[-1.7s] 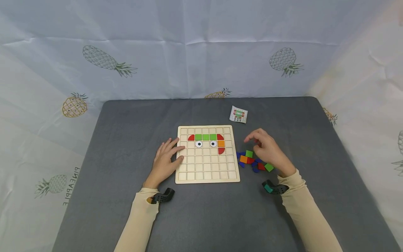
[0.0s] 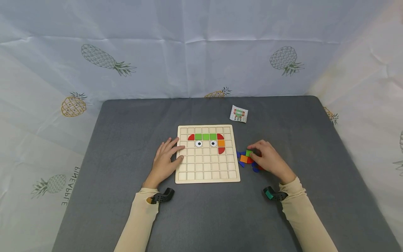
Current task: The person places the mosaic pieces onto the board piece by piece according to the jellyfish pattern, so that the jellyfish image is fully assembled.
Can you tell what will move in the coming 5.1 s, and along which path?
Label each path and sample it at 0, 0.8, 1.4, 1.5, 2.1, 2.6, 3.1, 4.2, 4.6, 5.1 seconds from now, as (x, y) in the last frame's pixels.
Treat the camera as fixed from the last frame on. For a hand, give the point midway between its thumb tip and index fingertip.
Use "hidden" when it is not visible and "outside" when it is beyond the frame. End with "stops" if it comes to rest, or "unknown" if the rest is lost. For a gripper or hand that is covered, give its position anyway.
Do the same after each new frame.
green square tile: (249, 153) (249, 153) (249, 145) (248, 143) (228, 135) (217, 140) (214, 148) stops
right hand: (250, 153) (250, 154) (251, 146) (250, 145) (231, 135) (218, 139) (214, 146) (212, 149) stops

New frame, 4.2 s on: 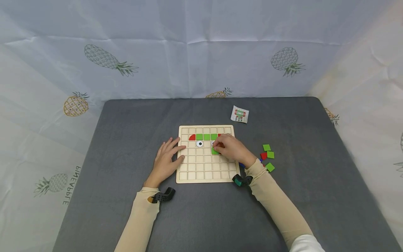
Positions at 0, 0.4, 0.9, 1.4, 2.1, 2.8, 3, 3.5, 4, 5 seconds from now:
green square tile: (267, 148) (267, 148) (267, 148) (267, 148) (267, 148) (267, 148) (267, 148) (266, 147) (267, 147) (249, 140)
right hand: (213, 149) (213, 150) (213, 151) (213, 152) (229, 147) (259, 145) (264, 147) (267, 148) (269, 148) (251, 140)

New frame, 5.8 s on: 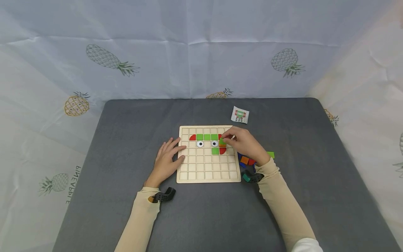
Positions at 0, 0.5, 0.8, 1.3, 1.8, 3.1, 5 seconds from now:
green square tile: (223, 142) (210, 145) (208, 148) (207, 151) stops
right hand: (222, 141) (210, 143) (206, 146) (205, 149) (205, 149) (240, 147) (271, 153)

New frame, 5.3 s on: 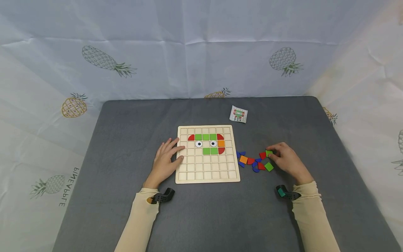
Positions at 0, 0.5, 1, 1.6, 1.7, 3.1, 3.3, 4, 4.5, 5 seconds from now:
green square tile: (269, 153) (268, 149) (256, 138) (229, 133) (228, 133) (198, 149) stops
right hand: (270, 153) (268, 151) (259, 138) (231, 133) (229, 133) (197, 147) (196, 149) (197, 151) (203, 149) (219, 148)

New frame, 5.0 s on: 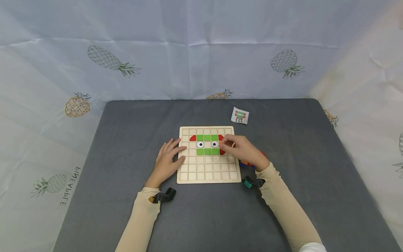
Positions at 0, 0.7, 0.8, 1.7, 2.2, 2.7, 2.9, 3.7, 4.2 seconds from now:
orange square tile: (245, 160) (245, 160) (245, 160) (245, 160) (244, 155) (230, 144) (222, 141) (196, 137) (192, 141)
right hand: (220, 148) (243, 157) (244, 159) (244, 163) (244, 156) (228, 147) (220, 142) (194, 139) (191, 142)

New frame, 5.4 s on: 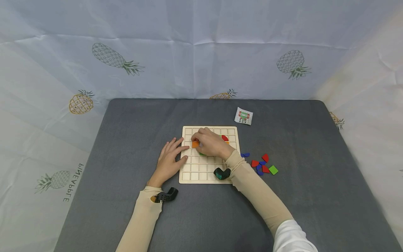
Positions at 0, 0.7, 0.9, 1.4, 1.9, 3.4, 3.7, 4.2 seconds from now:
right hand: (193, 145) (204, 146) (210, 145) (228, 145) (250, 146) (273, 155) (268, 160) (266, 160)

